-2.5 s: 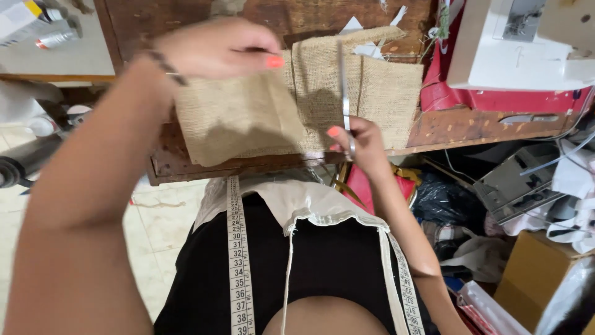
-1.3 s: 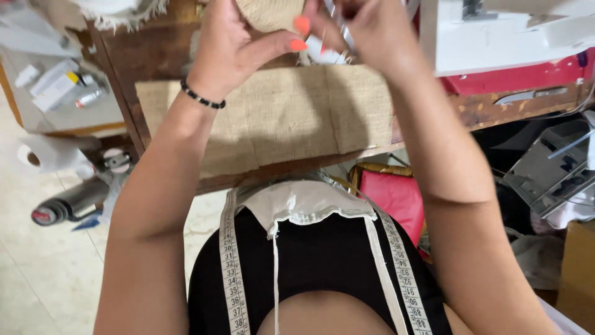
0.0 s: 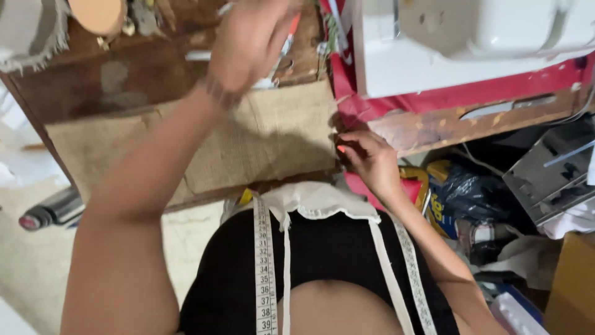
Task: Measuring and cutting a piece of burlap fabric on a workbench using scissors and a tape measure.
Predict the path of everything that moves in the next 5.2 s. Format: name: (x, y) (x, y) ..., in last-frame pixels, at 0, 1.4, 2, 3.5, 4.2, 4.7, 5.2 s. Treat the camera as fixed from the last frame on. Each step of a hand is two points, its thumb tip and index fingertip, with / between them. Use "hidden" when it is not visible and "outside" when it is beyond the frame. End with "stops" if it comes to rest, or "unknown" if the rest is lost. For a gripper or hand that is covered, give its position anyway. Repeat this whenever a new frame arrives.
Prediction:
long burlap strip: (200, 149) (205, 147) (227, 145) (115, 209) (152, 172) (108, 191) (131, 173)
right hand: (341, 152)/(339, 141) (266, 179)/(265, 175) (299, 169)/(301, 164) (127, 268)/(128, 261) (170, 204)/(172, 200) (109, 259)/(118, 254) (86, 231)/(79, 224)

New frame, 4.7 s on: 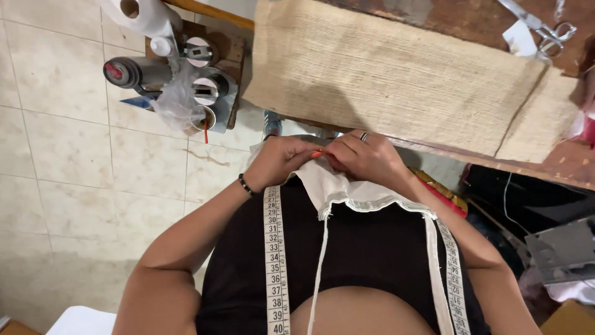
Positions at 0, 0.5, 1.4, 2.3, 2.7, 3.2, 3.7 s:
long burlap strip: (409, 79) (391, 75) (410, 80) (441, 83) stops
left hand: (319, 154)/(325, 149) (249, 92)/(253, 93) (243, 89)/(246, 87) (431, 120)/(427, 130) (503, 91)/(496, 92) (459, 103)/(455, 97) (329, 103)/(333, 86)
right hand: (330, 150)/(336, 150) (273, 111)/(273, 100) (306, 123)/(308, 120) (468, 129)/(462, 121) (545, 80)/(542, 75) outside outside

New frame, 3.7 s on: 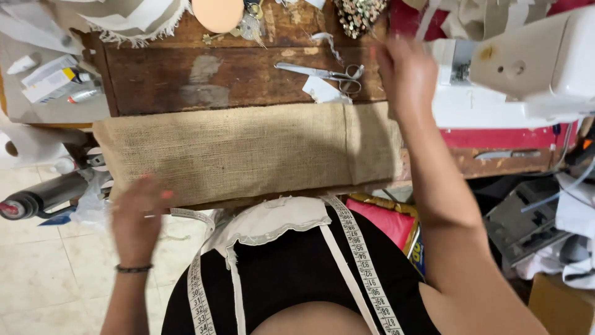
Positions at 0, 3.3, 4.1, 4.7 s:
long burlap strip: (253, 154) (266, 152) (265, 150) (254, 146)
left hand: (164, 195)/(158, 182) (199, 206)/(184, 166) (177, 184)/(192, 167) (177, 173)/(185, 154)
right hand: (380, 52)/(385, 56) (363, 173)/(381, 165) (364, 171)/(376, 163) (340, 168)/(341, 155)

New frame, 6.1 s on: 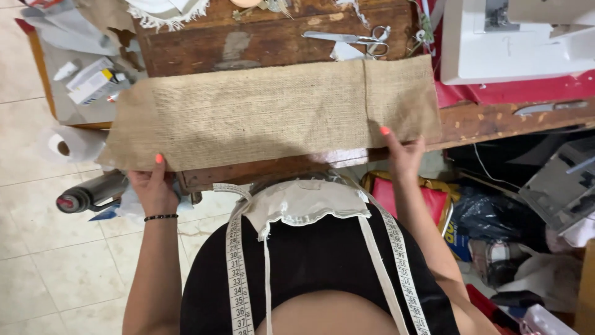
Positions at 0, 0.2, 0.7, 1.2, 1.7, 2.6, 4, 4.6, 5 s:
long burlap strip: (274, 114) (265, 115) (231, 117) (260, 118) (248, 126) (265, 123) (81, 175) (263, 140) (280, 139)
left hand: (159, 152)/(138, 146) (164, 152)/(135, 145) (167, 159)/(134, 152) (161, 159)/(125, 155) (89, 159)/(25, 154) (126, 117)/(114, 112) outside (378, 132)/(380, 137) (281, 150)/(274, 117)
right hand: (383, 128)/(406, 113) (382, 127)/(385, 112) (343, 132)/(329, 120) (403, 128)/(412, 118) (442, 115)/(443, 112) (416, 108)/(427, 103) (293, 138)/(269, 130) (435, 130)/(381, 122) (383, 138)/(384, 132)

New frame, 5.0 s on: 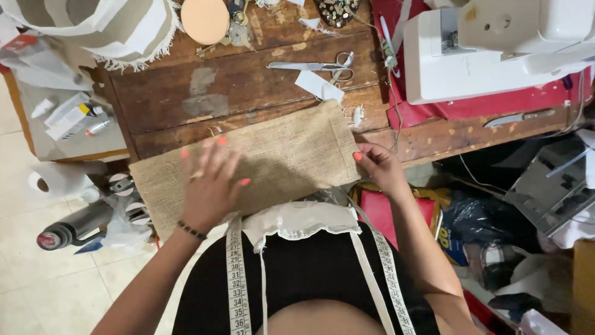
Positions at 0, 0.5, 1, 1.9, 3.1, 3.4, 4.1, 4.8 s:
long burlap strip: (246, 167) (257, 146) (261, 144) stops
green cloth: outside outside outside outside (211, 200) (270, 296) outside outside
left hand: (249, 178)/(239, 146) (264, 160)/(255, 124) (261, 176)/(250, 138) (265, 100)/outside (68, 212)/(138, 229) (200, 323)/(252, 310) (294, 161)/(303, 135) (369, 41)/(373, 25)
right hand: (352, 158)/(353, 151) (393, 140)/(400, 129) outside outside (361, 126)/(380, 75) (291, 284)/(292, 225) outside (577, 104)/(565, 103)

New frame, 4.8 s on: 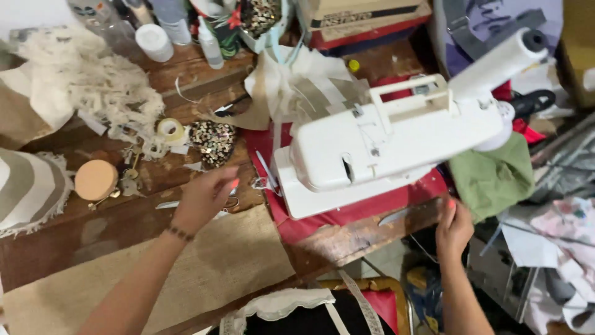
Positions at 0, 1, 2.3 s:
cream fabric piece: (302, 86) (292, 32) (256, 95)
left hand: (235, 185)/(237, 172) outside unknown
right hand: (451, 200)/(445, 197) (380, 217)/(376, 221) (378, 213)/(378, 217)

